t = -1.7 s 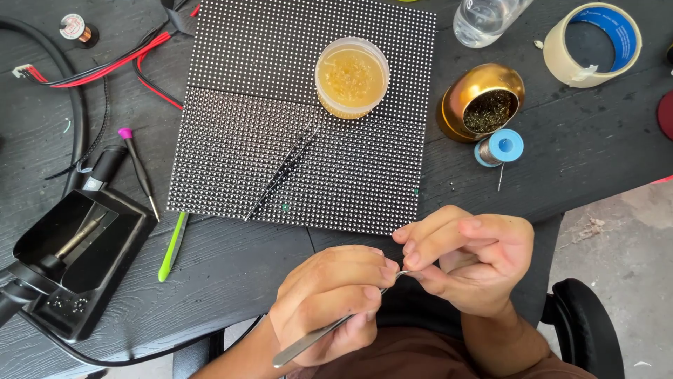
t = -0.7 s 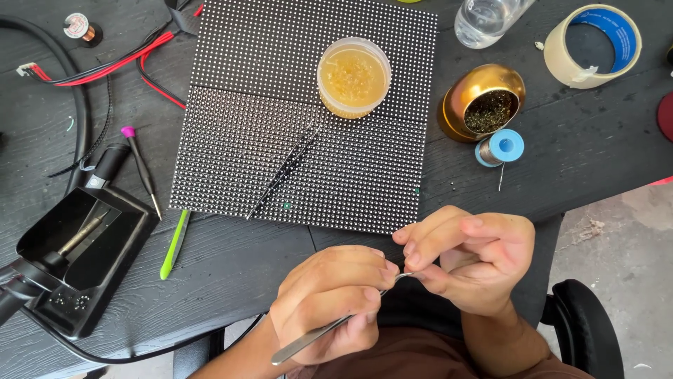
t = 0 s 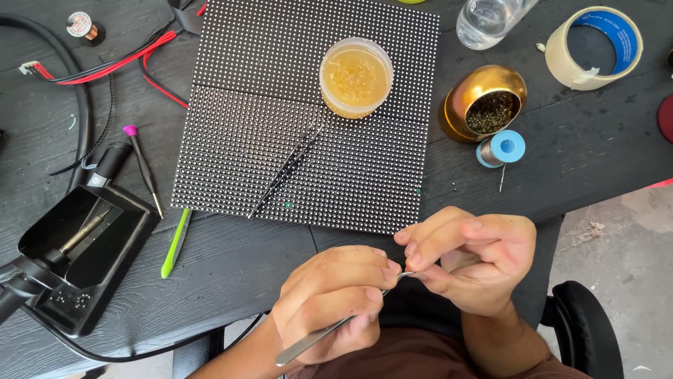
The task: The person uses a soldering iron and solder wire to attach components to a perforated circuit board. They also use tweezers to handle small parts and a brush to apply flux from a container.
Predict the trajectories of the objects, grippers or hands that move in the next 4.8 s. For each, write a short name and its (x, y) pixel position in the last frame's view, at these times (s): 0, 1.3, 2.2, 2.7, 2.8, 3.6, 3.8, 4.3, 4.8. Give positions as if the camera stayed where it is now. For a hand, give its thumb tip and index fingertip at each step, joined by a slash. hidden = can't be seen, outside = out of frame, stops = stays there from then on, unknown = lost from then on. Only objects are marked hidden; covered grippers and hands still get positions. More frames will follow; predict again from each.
silver curved tweezers: (342, 322) (344, 333) (356, 337) (354, 337) (352, 335) (348, 335) (347, 335) (342, 327) (342, 329)
left hand: (373, 304)/(372, 299) (370, 308)/(374, 304) (381, 317)/(380, 308) (380, 310)/(379, 305) (377, 314)/(375, 304) (378, 311)/(378, 305) (376, 312)/(376, 306) (372, 308)/(371, 302) (369, 306)/(369, 305)
right hand: (420, 277)/(468, 223) (421, 276)/(479, 216) (423, 276)/(476, 208) (422, 274)/(477, 214) (425, 276)/(478, 215) (424, 274)/(473, 219) stops

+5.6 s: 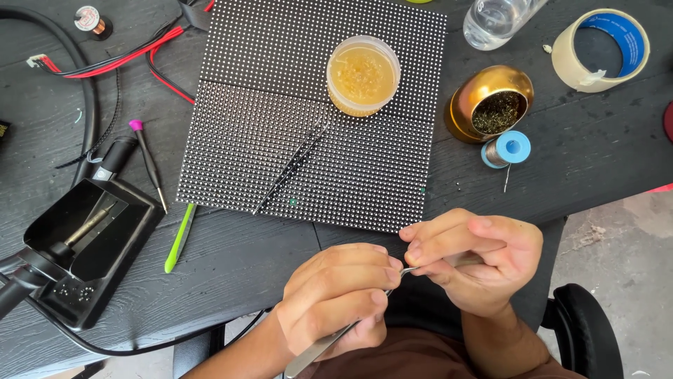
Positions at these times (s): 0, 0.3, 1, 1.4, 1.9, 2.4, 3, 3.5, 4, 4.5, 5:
right hand: (431, 275)/(473, 217) (433, 278)/(477, 218) (431, 276)/(466, 220) (433, 277)/(467, 219) (432, 277)/(466, 220) (436, 275)/(468, 222) (427, 279)/(470, 223) (426, 282)/(468, 222) (423, 282)/(464, 223) (417, 277)/(466, 218) (421, 276)/(465, 220)

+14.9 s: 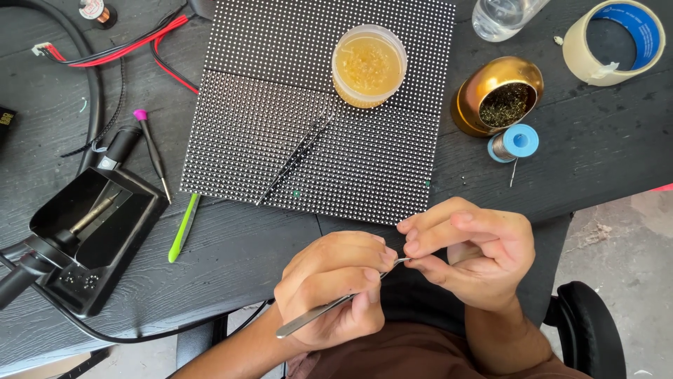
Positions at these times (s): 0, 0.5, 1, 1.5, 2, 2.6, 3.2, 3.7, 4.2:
silver curved tweezers: (344, 299) (342, 303) (343, 301) (340, 300) (338, 300) (332, 302) outside outside outside
left hand: (374, 279)/(371, 280) (372, 280)/(366, 284) (375, 278)/(369, 282) (372, 280)/(369, 280) (370, 280)/(367, 281) (363, 283)/(360, 287) outside outside outside
right hand: (418, 265)/(460, 215) (419, 268)/(465, 208) (417, 269)/(460, 207) (417, 266)/(462, 212) (417, 272)/(466, 210) (423, 262)/(468, 210) outside outside outside

